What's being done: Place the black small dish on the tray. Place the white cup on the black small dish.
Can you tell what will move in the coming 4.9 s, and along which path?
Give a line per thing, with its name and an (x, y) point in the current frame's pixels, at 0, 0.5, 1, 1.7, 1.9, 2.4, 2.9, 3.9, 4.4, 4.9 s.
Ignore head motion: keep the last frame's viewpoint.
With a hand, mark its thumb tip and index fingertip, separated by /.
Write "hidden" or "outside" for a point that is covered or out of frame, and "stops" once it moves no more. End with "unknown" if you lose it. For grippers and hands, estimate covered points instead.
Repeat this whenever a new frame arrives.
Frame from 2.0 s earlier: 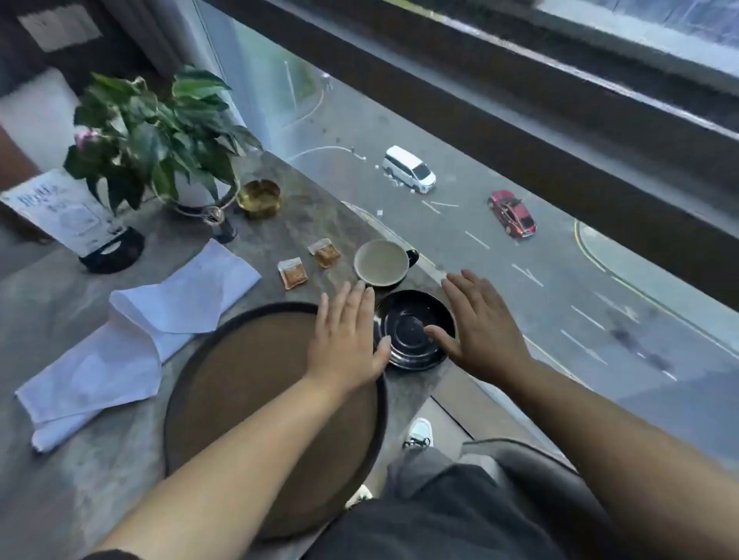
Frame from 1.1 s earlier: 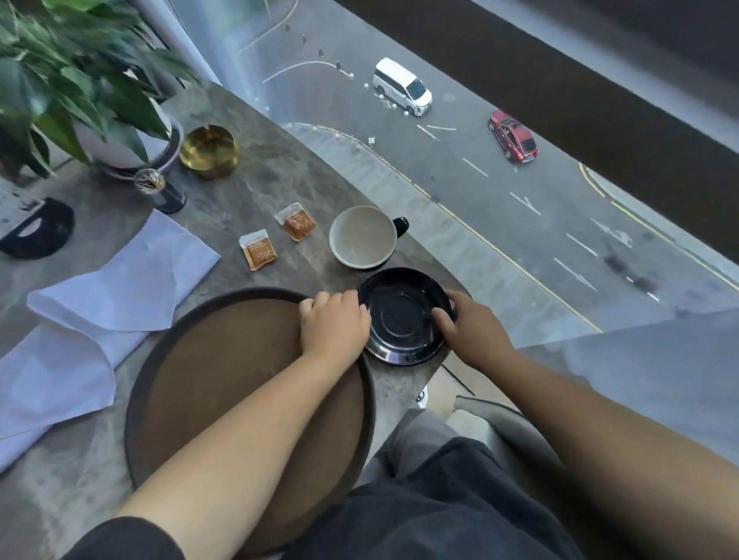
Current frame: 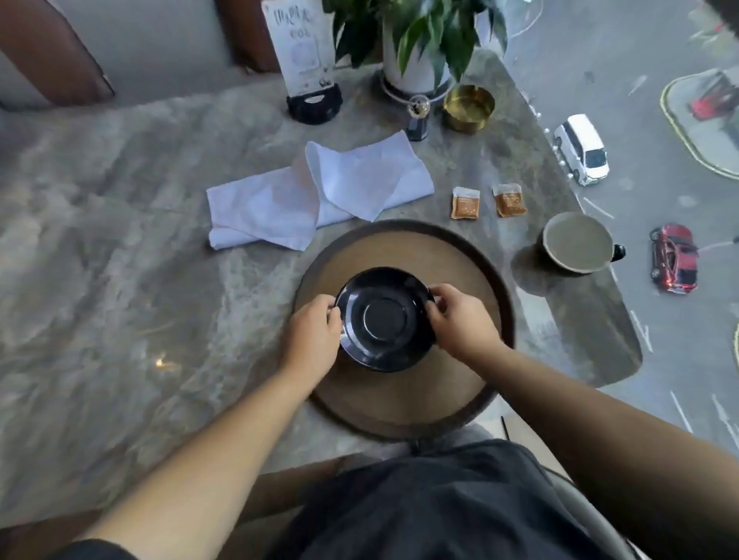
black saucer: (383, 319) (347, 332) (349, 333) (349, 350) stops
white cup with black exterior: (576, 244) (576, 244) (576, 244) (576, 244) (576, 244) (576, 244) (572, 245) (391, 298) (334, 322) (338, 328)
left hand: (331, 308)/(335, 305) (292, 324)/(293, 328) (291, 328)/(286, 333) (406, 295)/(404, 275) (480, 287)/(476, 259) (547, 273)/(535, 230) (550, 269)/(547, 212) (380, 336)/(360, 273) (324, 360)/(299, 299) (326, 366)/(304, 306)
right hand: (428, 298)/(426, 290) (382, 312)/(381, 306) (380, 315)/(382, 308) (464, 300)/(475, 286) (531, 299)/(550, 281) (590, 288)/(626, 259) (572, 281)/(604, 232) (406, 339)/(421, 270) (351, 361)/(358, 292) (354, 366)/(366, 300)

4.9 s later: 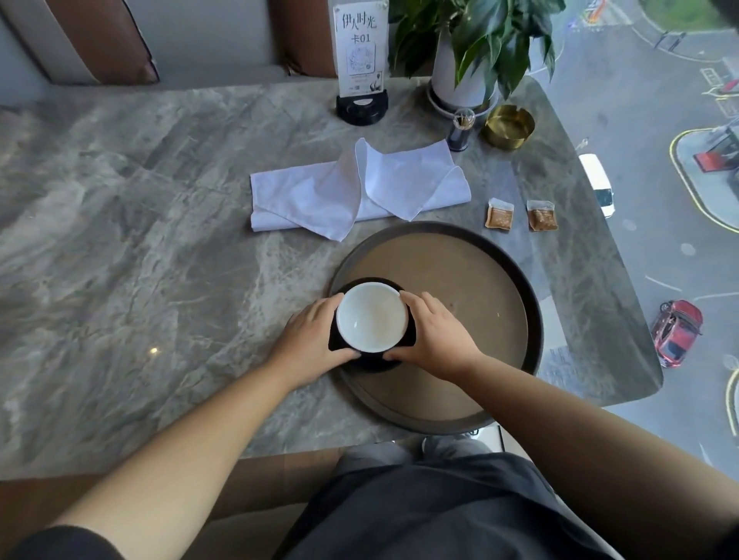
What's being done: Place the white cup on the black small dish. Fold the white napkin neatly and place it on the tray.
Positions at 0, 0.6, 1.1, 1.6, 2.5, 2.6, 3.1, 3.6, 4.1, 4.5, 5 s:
white cloth napkin: (360, 189) (360, 189) (360, 189) (364, 186) (364, 205) (365, 202) (364, 211) (362, 211) (360, 213) (362, 211) (385, 188)
left hand: (358, 353)/(342, 292) (338, 270)/(326, 249) (342, 252)/(339, 233) (320, 225)/(319, 231) (237, 157)/(244, 167) (243, 152)/(248, 163) (250, 168)/(252, 176) (321, 221)/(301, 213) (314, 239)/(287, 225) (312, 240)/(286, 219) (334, 220)/(310, 198)
right hand: (386, 356)/(402, 293) (426, 265)/(438, 243) (412, 227)/(402, 206) (413, 207)/(413, 212) (464, 137)/(464, 146) (463, 133)/(462, 141) (451, 151)/(457, 154) (411, 199)/(421, 174) (445, 190)/(466, 187) (447, 186)/(450, 192) (467, 132)/(471, 137)

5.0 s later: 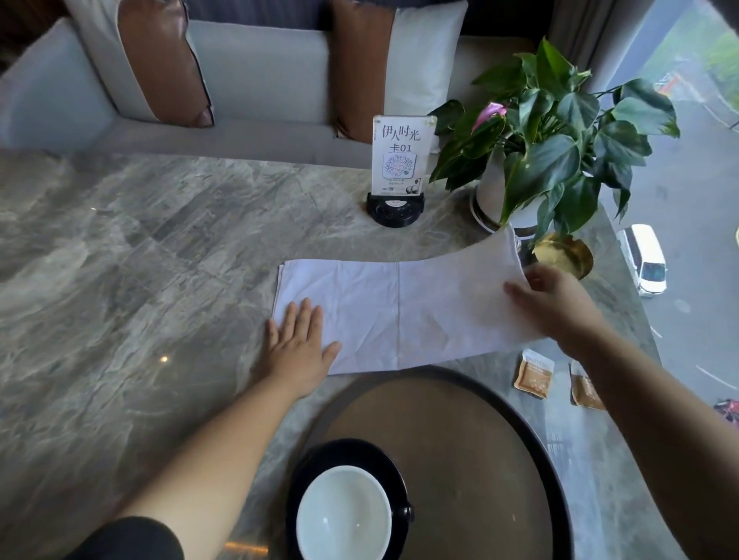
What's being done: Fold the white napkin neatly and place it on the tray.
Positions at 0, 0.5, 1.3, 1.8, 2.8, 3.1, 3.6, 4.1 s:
white cloth napkin: (400, 313) (335, 315) (331, 317) (374, 291) (382, 308) (391, 309) stops
left hand: (335, 339)/(314, 305) (296, 369)/(282, 342) (294, 359)/(289, 325) (307, 290)/(323, 268) (334, 366)/(349, 347) (338, 326)/(342, 336) (338, 295)/(329, 307) (376, 320)/(369, 282)
right hand: (507, 281)/(512, 285) (298, 286)/(308, 292) (375, 299)/(364, 287) (434, 320)/(419, 299) (446, 323)/(446, 320) (447, 309)/(446, 300) (434, 270)/(439, 267) (401, 306)/(412, 275)

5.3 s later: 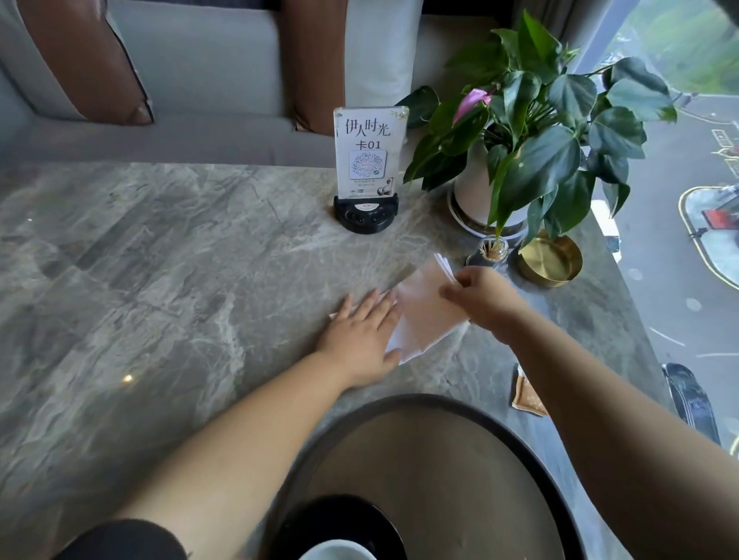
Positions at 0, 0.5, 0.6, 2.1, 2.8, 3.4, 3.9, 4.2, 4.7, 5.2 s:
white cloth napkin: (416, 315) (376, 332) (366, 329) (379, 335) (398, 348) outside outside outside outside outside
left hand: (400, 346)/(396, 298) (342, 356)/(340, 314) (337, 359)/(338, 318) (362, 352)/(363, 310) (373, 326)/(377, 312) outside/(509, 551) outside outside outside outside
right hand: (445, 289)/(452, 300) (390, 314)/(401, 315) (371, 334)/(379, 327) (406, 315)/(419, 297) (420, 328)/(409, 321) outside outside outside outside outside

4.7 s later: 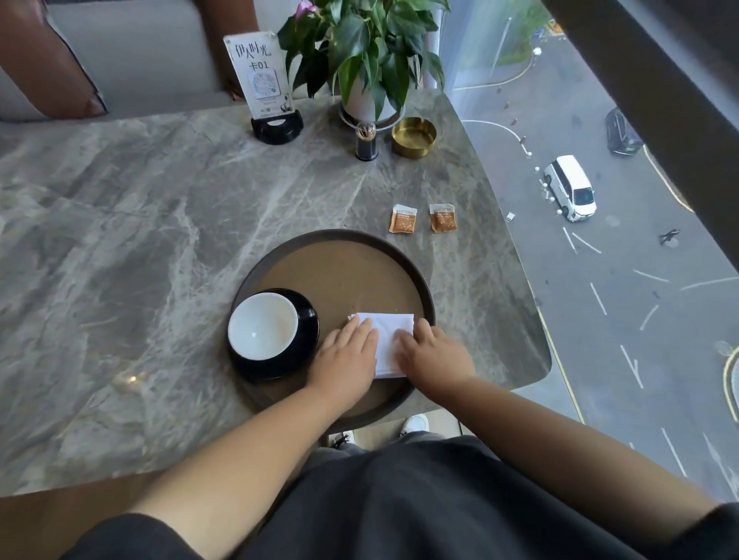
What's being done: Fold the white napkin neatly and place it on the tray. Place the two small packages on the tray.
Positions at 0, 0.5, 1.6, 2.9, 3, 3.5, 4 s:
small orange packet: (443, 218) (443, 218) (441, 218) (407, 215) (412, 212) (400, 263) (382, 285)
small orange packet: (403, 219) (403, 219) (403, 219) (403, 219) (409, 216) (399, 267) (381, 289)
left hand: (371, 358)/(371, 328) (370, 360)/(369, 328) (396, 314)/(383, 293) (396, 316)/(385, 295) (397, 306)/(391, 283) (393, 257)/(391, 254) (370, 283)/(371, 282)
right hand: (403, 352)/(408, 338) (416, 372)/(415, 356) (447, 217)/(452, 222) (408, 209)/(418, 208) (411, 208)/(427, 205) (400, 259)/(401, 250) (394, 283)/(393, 288)

